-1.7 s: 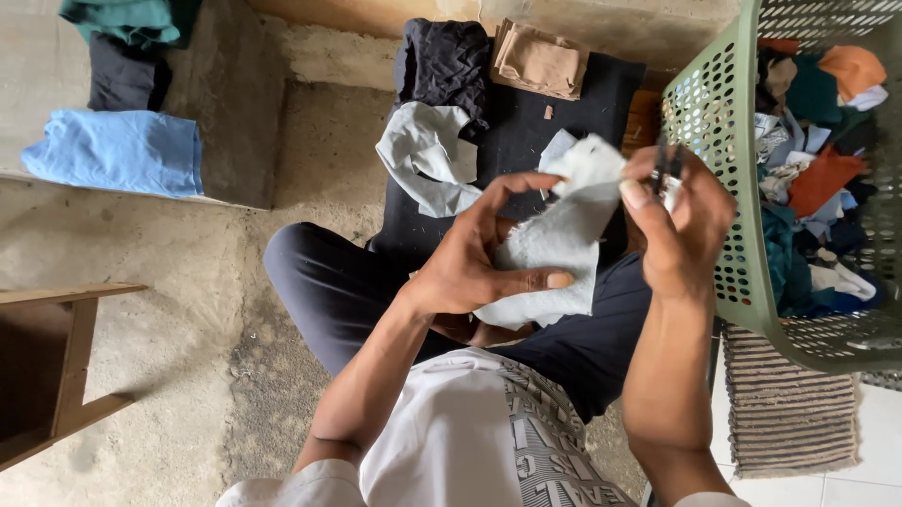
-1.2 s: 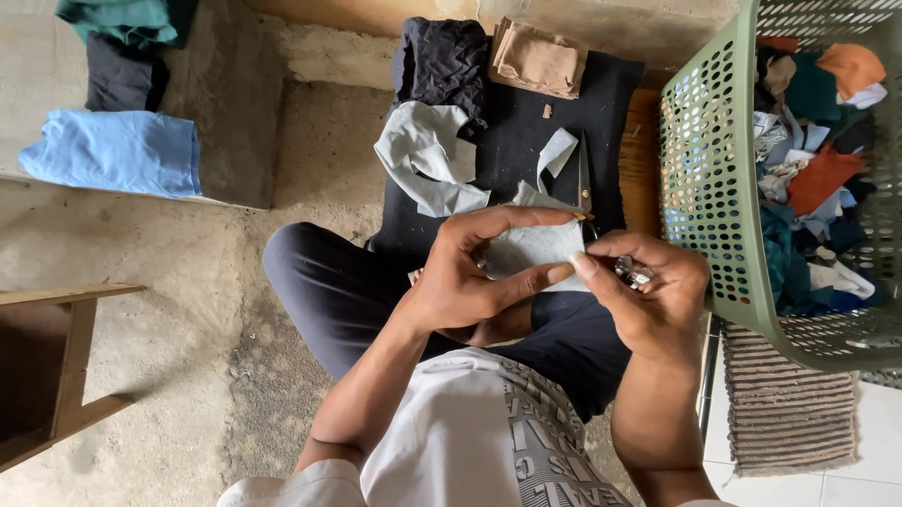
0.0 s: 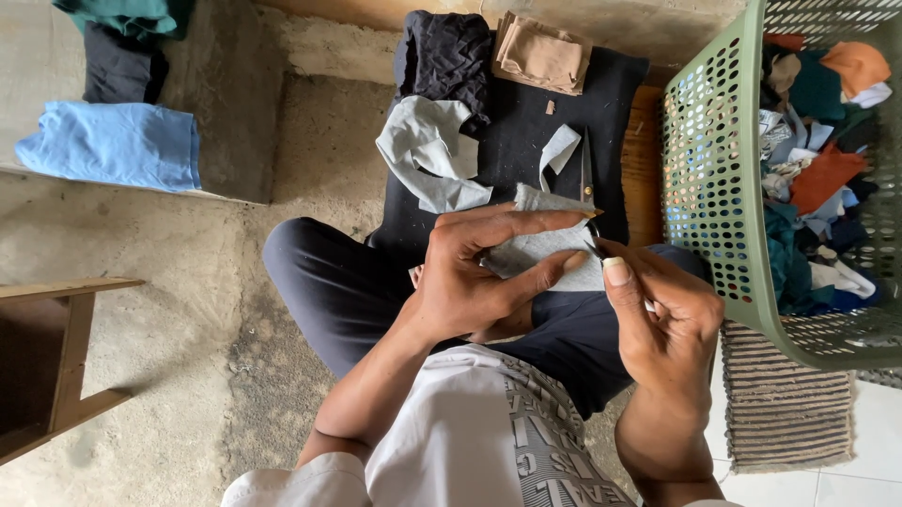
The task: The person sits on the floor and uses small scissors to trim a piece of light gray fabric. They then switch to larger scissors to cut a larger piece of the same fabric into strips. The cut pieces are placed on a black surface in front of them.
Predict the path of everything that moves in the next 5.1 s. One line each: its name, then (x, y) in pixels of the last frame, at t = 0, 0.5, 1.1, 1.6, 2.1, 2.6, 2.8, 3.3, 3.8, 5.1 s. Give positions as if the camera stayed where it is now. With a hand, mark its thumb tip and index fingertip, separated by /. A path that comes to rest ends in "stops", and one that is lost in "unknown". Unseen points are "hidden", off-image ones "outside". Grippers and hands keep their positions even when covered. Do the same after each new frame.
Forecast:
light gray fabric piece: (547, 245) (547, 248) (544, 250) (543, 252) (544, 256) (544, 258) stops
left hand: (582, 258)/(584, 215) (581, 261)/(582, 219) (575, 263)/(580, 222) (574, 268)/(577, 226) (577, 270)/(580, 228) (577, 272)/(579, 229) (578, 272)/(580, 229) (572, 273)/(576, 231) (570, 279)/(573, 236) (570, 283)/(572, 239)
right hand: (613, 257)/(600, 241) (610, 259)/(594, 248) (601, 257)/(589, 256) (602, 259)/(587, 258) (604, 262)/(591, 266) (601, 263)/(589, 269) (600, 261)/(587, 271) (602, 273)/(589, 280) (596, 273)/(582, 291) (602, 269)/(592, 293)

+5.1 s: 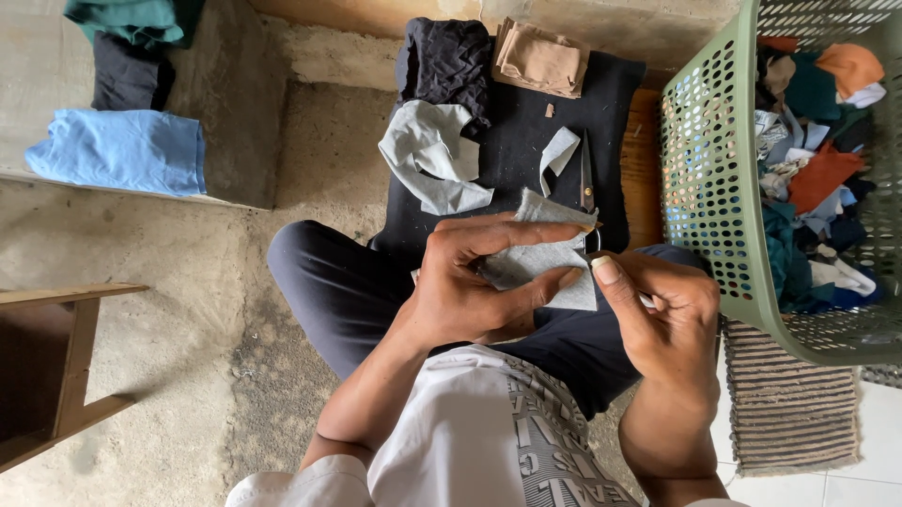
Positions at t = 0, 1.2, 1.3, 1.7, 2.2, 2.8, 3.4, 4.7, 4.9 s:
small thread snips: (598, 263) (643, 266) (644, 266) (647, 270) (652, 270) (660, 271) (638, 260) (665, 308) (654, 315)
left hand: (572, 275)/(573, 231) (584, 280)/(583, 224) (582, 279)/(579, 224) (583, 281)/(581, 225) (586, 280)/(579, 221) (581, 274)/(575, 214) (570, 290)/(572, 222) (560, 312)/(589, 232) (566, 308)/(595, 232)
right hand: (602, 264)/(593, 287) (585, 252)/(589, 258) (584, 252)/(589, 258) (590, 248)/(592, 258) (594, 244)/(594, 257) (601, 244)/(601, 254) (622, 268)/(607, 227) (618, 329)/(623, 282) (593, 285)/(605, 267)

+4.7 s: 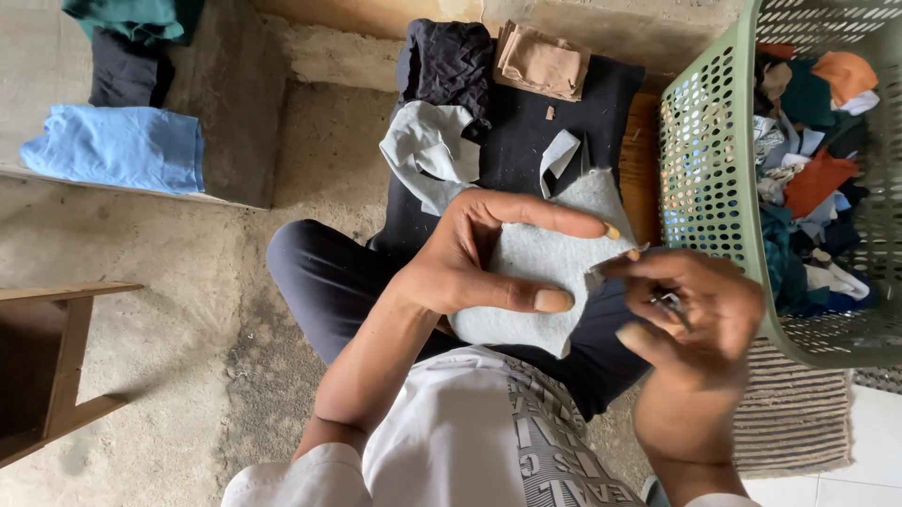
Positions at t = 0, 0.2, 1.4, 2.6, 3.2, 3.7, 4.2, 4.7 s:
small thread snips: (669, 306) (657, 313) (699, 285) (668, 253) (615, 269) (613, 274) (615, 274) (623, 280)
light gray fabric piece: (550, 265) (552, 261) (552, 237) (546, 294) (544, 290) (551, 300) stops
left hand: (567, 309)/(596, 229) (573, 305)/(601, 229) (575, 277)/(585, 255) (575, 267)/(580, 243) (574, 272)/(579, 239) (579, 283)/(589, 246) stops
right hand: (622, 327)/(627, 280) (597, 283)/(608, 265) (620, 256)/(613, 248) (612, 235)/(620, 204) (630, 269)/(610, 241) (625, 272)/(611, 250) (626, 272)/(616, 260) (643, 285)/(620, 271)

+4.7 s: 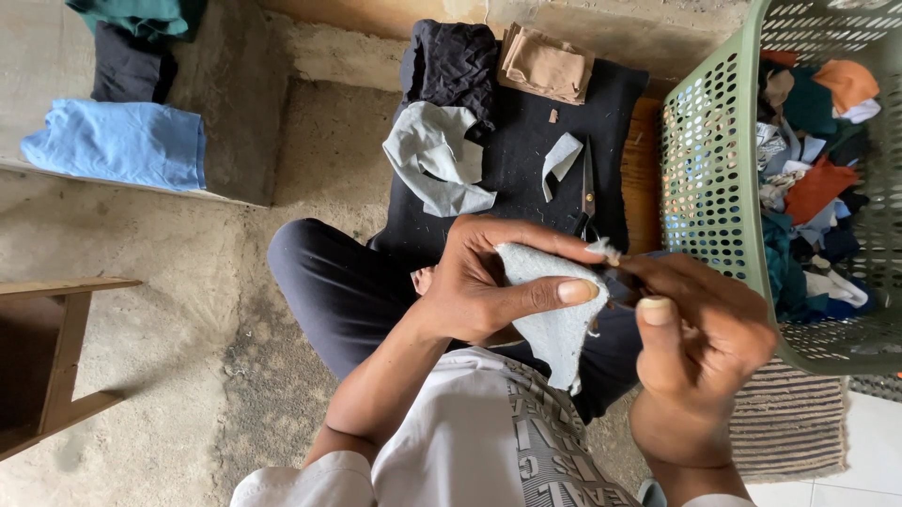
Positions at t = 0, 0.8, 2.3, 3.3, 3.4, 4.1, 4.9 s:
small thread snips: (627, 289) (647, 275) (635, 260) (605, 264) (610, 263) (618, 280) (612, 244)
light gray fabric piece: (555, 313) (540, 247) (544, 241) (530, 245) (534, 245) (549, 211) (554, 220)
left hand: (589, 293)/(596, 256) (570, 254)/(578, 228) (556, 245)/(551, 213) (491, 201)/(485, 220) (499, 218)/(513, 252) (572, 220)/(557, 227) (592, 245)/(565, 223)
right hand: (648, 294)/(625, 279) (578, 259)/(609, 256) (590, 228)/(591, 224) (556, 243)/(567, 229) (560, 242)/(570, 225) (580, 269)/(592, 234) (626, 251)/(611, 234)

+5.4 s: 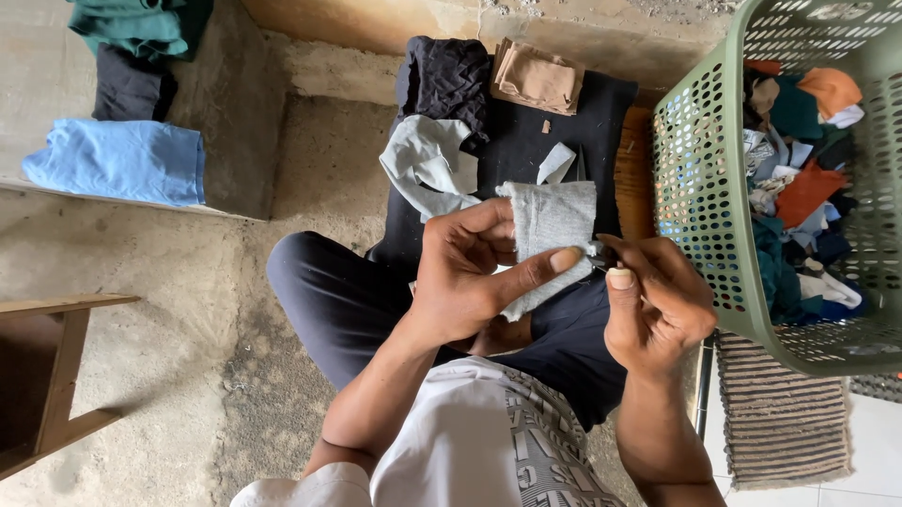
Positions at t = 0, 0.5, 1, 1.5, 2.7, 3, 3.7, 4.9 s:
small thread snips: (603, 258) (603, 260) (603, 260) (603, 258) (623, 261) (599, 270) (568, 272) (584, 265)
light gray fabric piece: (547, 235) (547, 237) (547, 237) (548, 233) (557, 225) (540, 222) (521, 186) (522, 190)
left hand: (586, 260)/(562, 242) (586, 262)/(559, 247) (579, 261)/(559, 241) (583, 259)/(558, 239) (564, 291)/(569, 222) (540, 218)/(552, 200) (530, 117)/(542, 134) (495, 111)/(507, 134)
right hand: (615, 261)/(602, 246) (618, 261)/(604, 253) (621, 258)/(602, 255) (619, 259)/(604, 264) (563, 243)/(577, 252) (543, 257)/(564, 270) (524, 279)/(536, 274) (544, 270)/(557, 258)

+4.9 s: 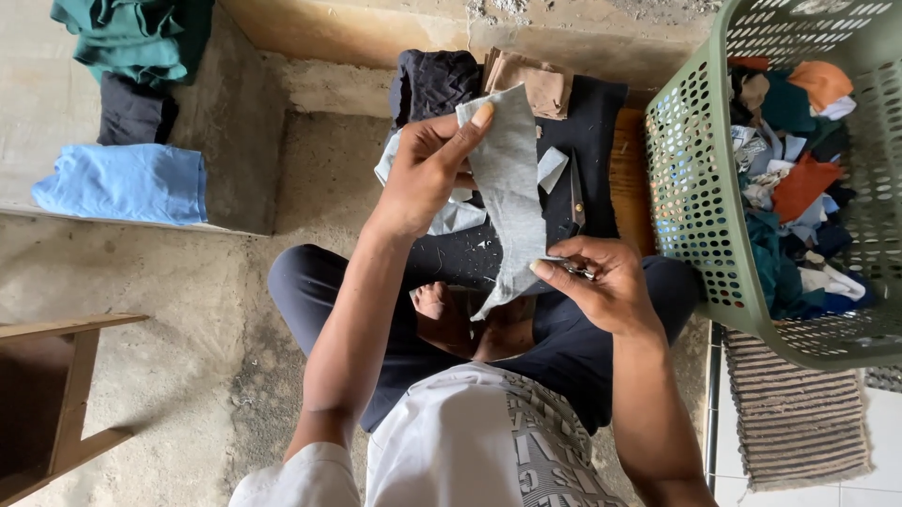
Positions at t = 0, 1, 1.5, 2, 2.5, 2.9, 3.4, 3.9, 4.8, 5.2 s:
small thread snips: (575, 266) (588, 277) (602, 244) (579, 199) (580, 133) (531, 224) (545, 173) (571, 144) (541, 189) (523, 245)
light gray fabric piece: (509, 194) (507, 180) (522, 253) (518, 206) (529, 127) (499, 202) (501, 202) stops
small light gray fabric strip: (551, 169) (551, 169) (551, 169) (551, 169) (551, 169) (551, 169) (554, 161) (539, 167) (497, 191) (491, 201)
large curved light gray fabric: (448, 208) (448, 208) (448, 208) (448, 208) (448, 208) (448, 208) (448, 208) (448, 208) (448, 208) (456, 158)
left hand: (478, 119)/(492, 141) (478, 69)/(459, 125) (505, 178)/(497, 175) (522, 185)/(525, 187) (519, 118)/(515, 126) (488, 225)/(482, 244) (480, 233)/(477, 237) (514, 188)/(492, 142) (483, 163)/(486, 136) (453, 170)/(451, 152)
right hand: (537, 272)/(548, 260) (545, 276)/(562, 293) (555, 238)/(591, 277) (546, 207)/(569, 230) (550, 137)/(561, 139) (512, 236)/(517, 235) (534, 178)/(542, 185) (540, 162)/(545, 165) (516, 197)/(521, 204) (499, 240)/(504, 246)

